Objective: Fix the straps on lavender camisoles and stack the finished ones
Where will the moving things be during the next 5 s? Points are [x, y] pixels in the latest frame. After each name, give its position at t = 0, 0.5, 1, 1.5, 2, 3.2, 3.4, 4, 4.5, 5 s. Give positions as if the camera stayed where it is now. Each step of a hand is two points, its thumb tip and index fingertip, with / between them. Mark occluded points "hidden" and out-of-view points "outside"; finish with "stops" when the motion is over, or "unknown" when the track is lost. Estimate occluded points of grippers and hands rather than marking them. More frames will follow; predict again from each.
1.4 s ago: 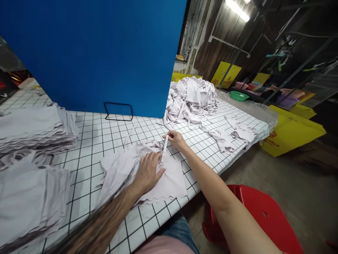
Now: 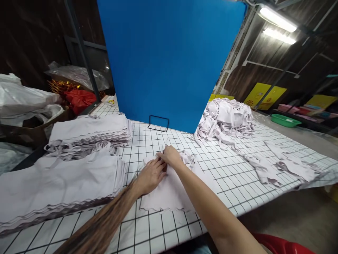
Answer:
left hand: [166, 172]/[169, 163] [166, 174]/[168, 163] [164, 173]/[167, 164] [165, 173]/[168, 165] [167, 174]/[168, 162] [167, 164]/[163, 167] [166, 164]/[163, 166] [168, 169]/[166, 165] [170, 175]/[169, 177] [171, 175]/[165, 180]
right hand: [158, 152]/[163, 153] [167, 159]/[163, 156] [166, 161]/[170, 164] [165, 161]/[167, 162] [172, 173]/[173, 179] [165, 154]/[166, 151] [164, 157]/[161, 154] [169, 166]/[169, 168] [171, 171]/[171, 172] [169, 171]/[169, 173]

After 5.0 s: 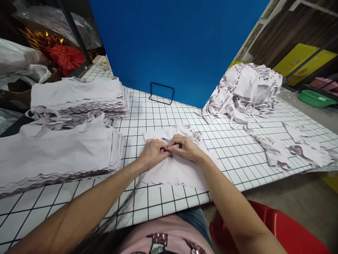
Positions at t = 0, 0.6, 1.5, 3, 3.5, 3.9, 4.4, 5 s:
lavender camisole with scalloped hem: hidden hidden hidden [258, 142] [261, 147] [276, 152] [214, 203] [188, 169]
left hand: [172, 152]/[165, 157] [172, 152]/[166, 156] [169, 154]/[165, 150] [171, 157]/[169, 140] [157, 172]/[160, 154] [197, 172]/[193, 155] [272, 152]/[254, 154] [166, 152]/[165, 145]
right hand: [170, 148]/[170, 150] [171, 150]/[171, 151] [155, 118]/[163, 122] [248, 138]/[252, 135] [233, 166]/[235, 155] [318, 127]/[303, 132] [312, 118]/[277, 120] [232, 136]/[231, 137]

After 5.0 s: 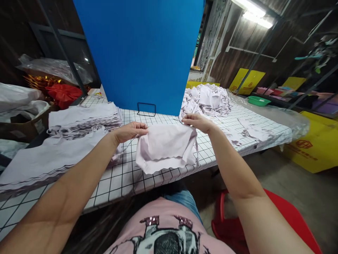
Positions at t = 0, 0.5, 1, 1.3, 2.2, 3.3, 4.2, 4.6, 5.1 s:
lavender camisole with scalloped hem: [166, 146] [166, 159] [163, 159] [161, 159] [162, 161] [166, 162] [192, 128] [203, 119] [198, 121]
left hand: [149, 134]/[149, 134] [154, 172]/[150, 169] [141, 153]/[140, 155] [149, 153]/[149, 157] [152, 156]/[155, 155] [155, 148]/[154, 147] [159, 148]/[160, 138] [175, 142]/[183, 146] [156, 149]/[160, 142]
right hand: [183, 121]/[185, 122] [177, 179]/[182, 172] [185, 170]/[185, 171] [161, 160]/[161, 153] [163, 150]/[162, 153] [155, 143]/[156, 145] [198, 86]/[196, 83] [210, 73]/[202, 73] [224, 86]/[218, 81]

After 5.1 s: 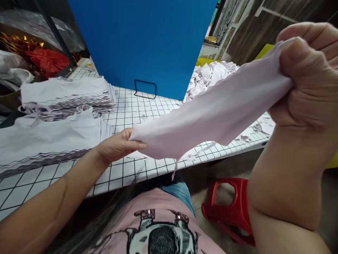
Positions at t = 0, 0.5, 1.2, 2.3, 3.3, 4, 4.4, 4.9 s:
lavender camisole with scalloped hem: [211, 114] [167, 90] [161, 137] [166, 141] [157, 140] stops
right hand: [285, 48]/[274, 36] [213, 80]/[215, 80] [193, 146]/[191, 146] [194, 154]/[192, 156] [192, 108]/[189, 98] [182, 126]/[186, 129] [191, 132]/[189, 131] [205, 141]/[202, 143]

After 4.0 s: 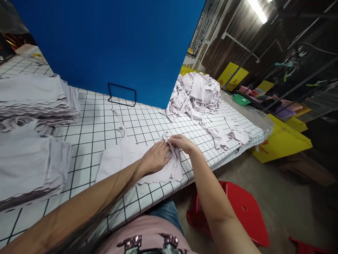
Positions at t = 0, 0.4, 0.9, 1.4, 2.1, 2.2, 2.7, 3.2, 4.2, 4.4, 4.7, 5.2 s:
left hand: [172, 157]/[172, 147] [172, 157]/[171, 147] [170, 157]/[171, 147] [167, 139]/[168, 142] [165, 142]/[167, 145] [168, 139]/[168, 143] [170, 151]/[168, 154] [162, 146]/[162, 149] [162, 155]/[159, 156] stops
right hand: [168, 141]/[171, 144] [178, 149]/[176, 146] [194, 160]/[191, 161] [167, 133]/[166, 134] [165, 145]/[163, 139] [167, 145]/[163, 137] [163, 125]/[162, 128] [160, 142]/[154, 142] [161, 151]/[160, 152] [161, 152]/[160, 153] stops

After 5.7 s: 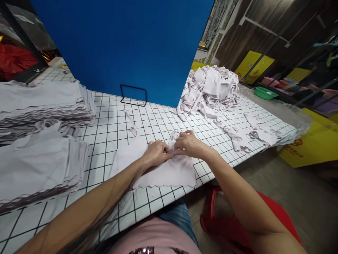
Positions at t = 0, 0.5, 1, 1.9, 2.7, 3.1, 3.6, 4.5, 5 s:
lavender camisole with scalloped hem: [155, 167] [155, 166] [153, 165] [148, 166] [146, 167] [150, 167] [151, 165] stops
left hand: [173, 156]/[170, 158] [172, 156]/[168, 157] [176, 157]/[178, 144] [143, 149]/[148, 141] [140, 152]/[143, 139] [141, 151]/[143, 138] [131, 142]/[132, 145] [154, 147]/[151, 152] [144, 137]/[141, 140]
right hand: [175, 151]/[177, 153] [173, 119]/[176, 123] [170, 129]/[175, 128] [135, 124]/[141, 126] [130, 142]/[131, 139] [135, 192]/[130, 177] [142, 156]/[151, 156] [146, 134]/[151, 139] [144, 143]/[150, 147]

